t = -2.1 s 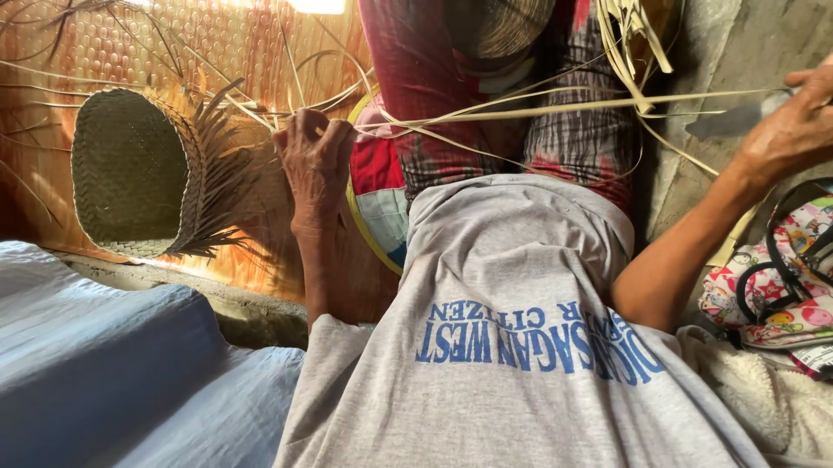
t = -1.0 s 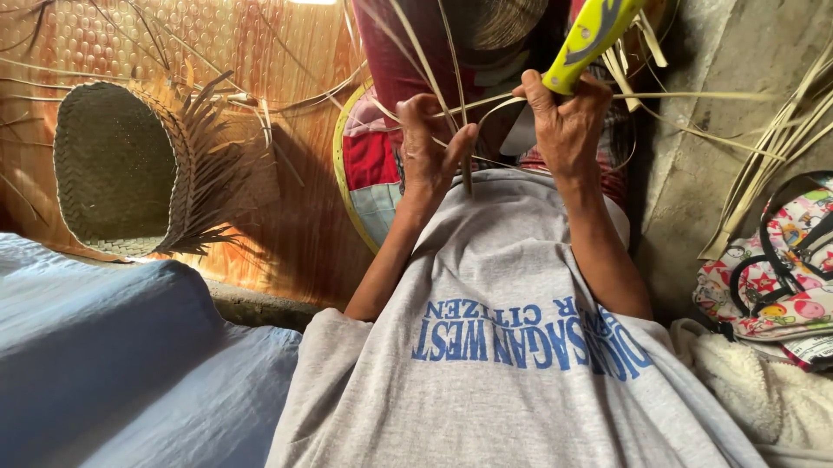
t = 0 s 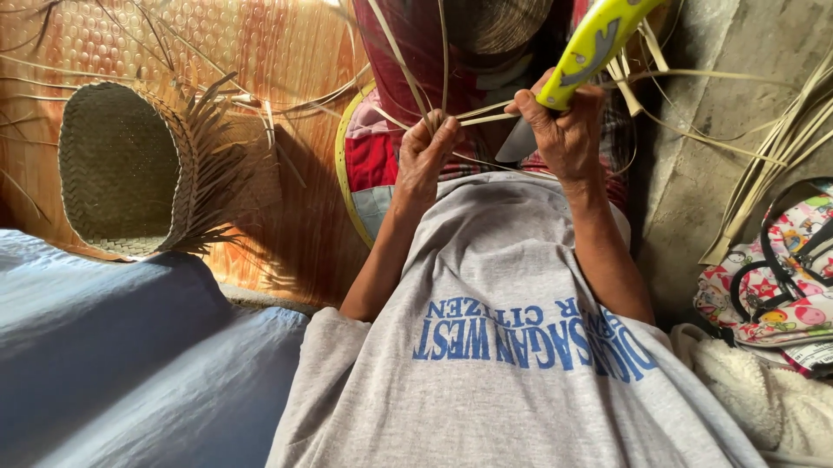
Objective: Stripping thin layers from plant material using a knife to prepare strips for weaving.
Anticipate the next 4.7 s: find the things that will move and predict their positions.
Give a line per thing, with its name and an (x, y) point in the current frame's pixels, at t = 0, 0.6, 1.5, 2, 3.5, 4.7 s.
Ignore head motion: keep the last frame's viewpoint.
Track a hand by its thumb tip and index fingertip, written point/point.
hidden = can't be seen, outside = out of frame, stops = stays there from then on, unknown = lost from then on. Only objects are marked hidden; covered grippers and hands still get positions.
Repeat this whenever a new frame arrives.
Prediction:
knife with yellow-green handle: (562, 88) (488, 90) (559, 44) (566, 41) (564, 44) (557, 33)
small bunch of thin plant strips: (456, 120) (447, 108) (398, 130) (416, 89) (410, 148) (405, 142)
left hand: (453, 123)/(456, 132) (485, 134)/(475, 159) (313, 170)/(328, 185) (258, 120)/(283, 124) (284, 134)/(287, 121) (328, 183)/(337, 184)
right hand: (511, 94)/(515, 112) (473, 113)/(493, 122) (535, 43)/(545, 63) (542, 48)/(563, 57) (544, 50)/(562, 63) (545, 42)/(562, 59)

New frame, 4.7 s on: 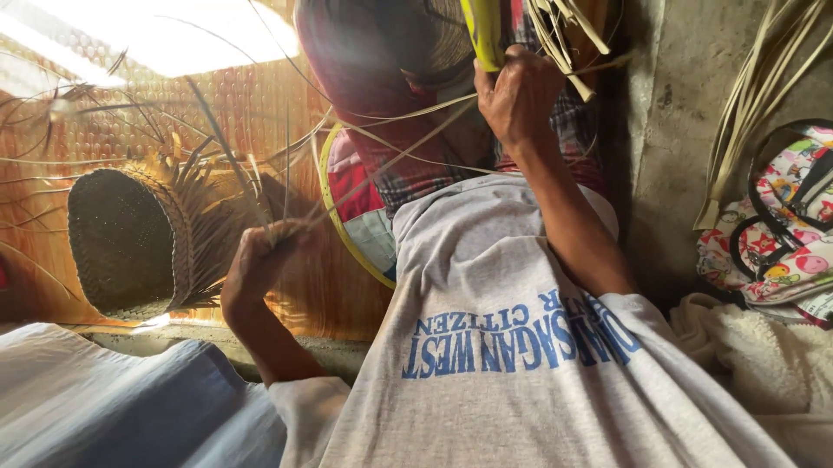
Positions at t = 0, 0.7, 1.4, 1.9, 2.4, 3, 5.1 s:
knife with yellow-green handle: (487, 49) (404, 107) (562, 34) (588, 38) (515, 27) (444, 15) (451, 42)
small bunch of thin plant strips: (364, 182) (417, 123) (379, 191) (206, 143) (249, 136) (322, 125) (355, 172)
left hand: (301, 235)/(310, 234) (440, 159)/(433, 187) (305, 254)/(312, 249) (208, 208)/(220, 206) (273, 165)/(287, 168) (347, 153)/(357, 143) (224, 219)/(230, 218)
right hand: (477, 60)/(497, 73) (433, 129)/(444, 133) (546, 35)/(571, 42) (572, 19)/(589, 31) outside (438, 41)/(451, 4) (735, 14)/(702, 6)

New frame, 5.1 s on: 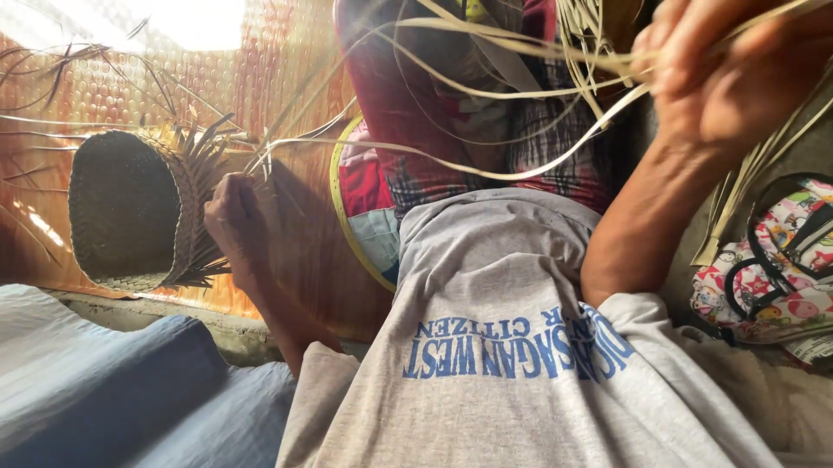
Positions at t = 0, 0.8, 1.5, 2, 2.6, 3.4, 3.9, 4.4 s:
knife with yellow-green handle: (495, 42) (495, 42) (495, 21) (493, 49) (572, 101) (354, 159) (329, 176) (345, 127)
small bunch of thin plant strips: (391, 147) (377, 62) (447, 86) (435, 70) (438, 69) (468, 57) (470, 60) (482, 64)
left hand: (245, 185)/(251, 185) (351, 110)/(380, 106) (437, 130)/(430, 136) (422, 108)/(429, 115) (419, 103)/(419, 107) (396, 164)/(389, 155) (398, 160)/(393, 179) (401, 152)/(403, 165)
right hand: (783, 27)/(752, 17) outside (489, 64)/(516, 13) (491, 90)/(496, 92) (539, 123)/(534, 140) (370, 150)/(394, 147) (364, 160)/(404, 147) (371, 142)/(408, 134)

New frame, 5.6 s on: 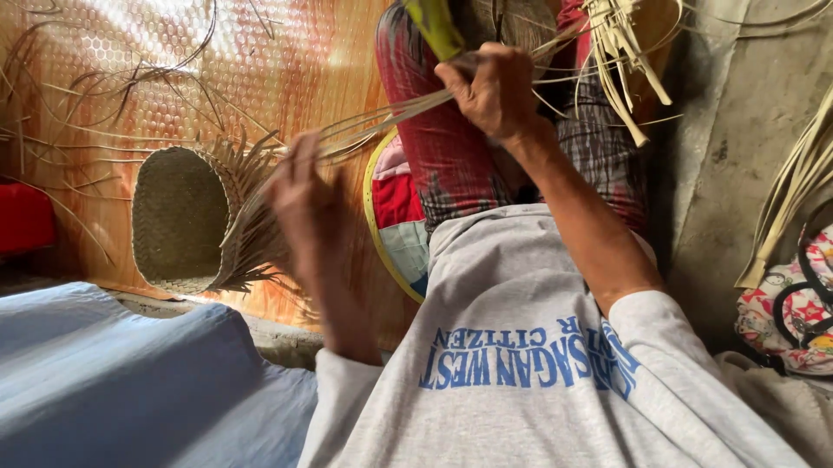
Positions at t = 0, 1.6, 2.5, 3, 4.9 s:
knife with yellow-green handle: (445, 42) hidden (418, 163) (519, 62) (559, 49)
small bunch of thin plant strips: (391, 116) (467, 111) (546, 120) (455, 161) (459, 156)
left hand: (345, 173)/(319, 130) (405, 178)/(408, 183) (452, 185)/(440, 212) (365, 243)/(366, 245) (363, 229)/(360, 235)
right hand: (437, 66)/(464, 86) outside (446, 182)/(465, 173) (512, 77)/(533, 99) (528, 61)/(566, 91)

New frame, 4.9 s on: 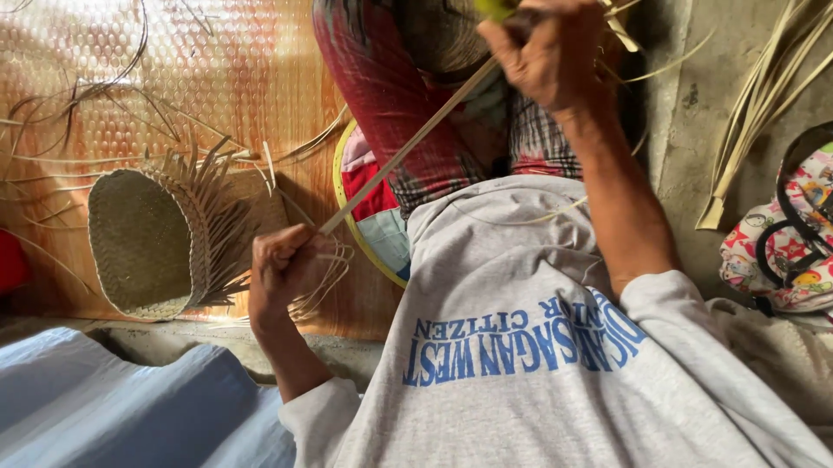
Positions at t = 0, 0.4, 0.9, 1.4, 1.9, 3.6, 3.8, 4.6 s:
knife with yellow-green handle: (498, 10) (449, 80) (384, 171) (357, 184) (385, 82) hidden hidden (484, 97)
small bunch of thin plant strips: (410, 148) (448, 95) (464, 96) (471, 107) (398, 176) (451, 103) (448, 93) (460, 112)
left hand: (324, 242)/(322, 249) (400, 164)/(405, 173) (414, 175)/(409, 180) (398, 205)/(393, 225) (374, 250)/(358, 265) (399, 169)/(402, 184) (419, 143)/(433, 153) (452, 136)/(457, 143)

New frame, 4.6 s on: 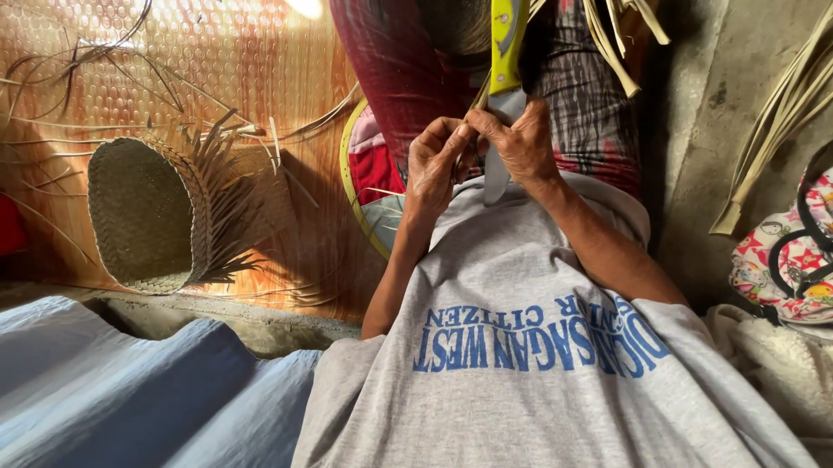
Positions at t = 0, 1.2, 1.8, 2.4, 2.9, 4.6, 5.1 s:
knife with yellow-green handle: (505, 88) (515, 89) (514, 88) (511, 87) (517, 84) (456, 32) hidden
small bunch of thin plant strips: (479, 101) (480, 104) (474, 99) (477, 98) (478, 95) (471, 131) (481, 114)
left hand: (469, 126)/(473, 133) (464, 121)/(473, 131) (460, 119)/(468, 134) (464, 121)/(472, 137) (465, 120)/(468, 136) (439, 172)/(431, 190) (383, 207)/(375, 224)
right hand: (471, 116)/(484, 128) (472, 112)/(483, 115) (474, 115)/(477, 109) (476, 117)/(476, 111) (480, 110)/(481, 102) (469, 65)/(507, 76) unknown

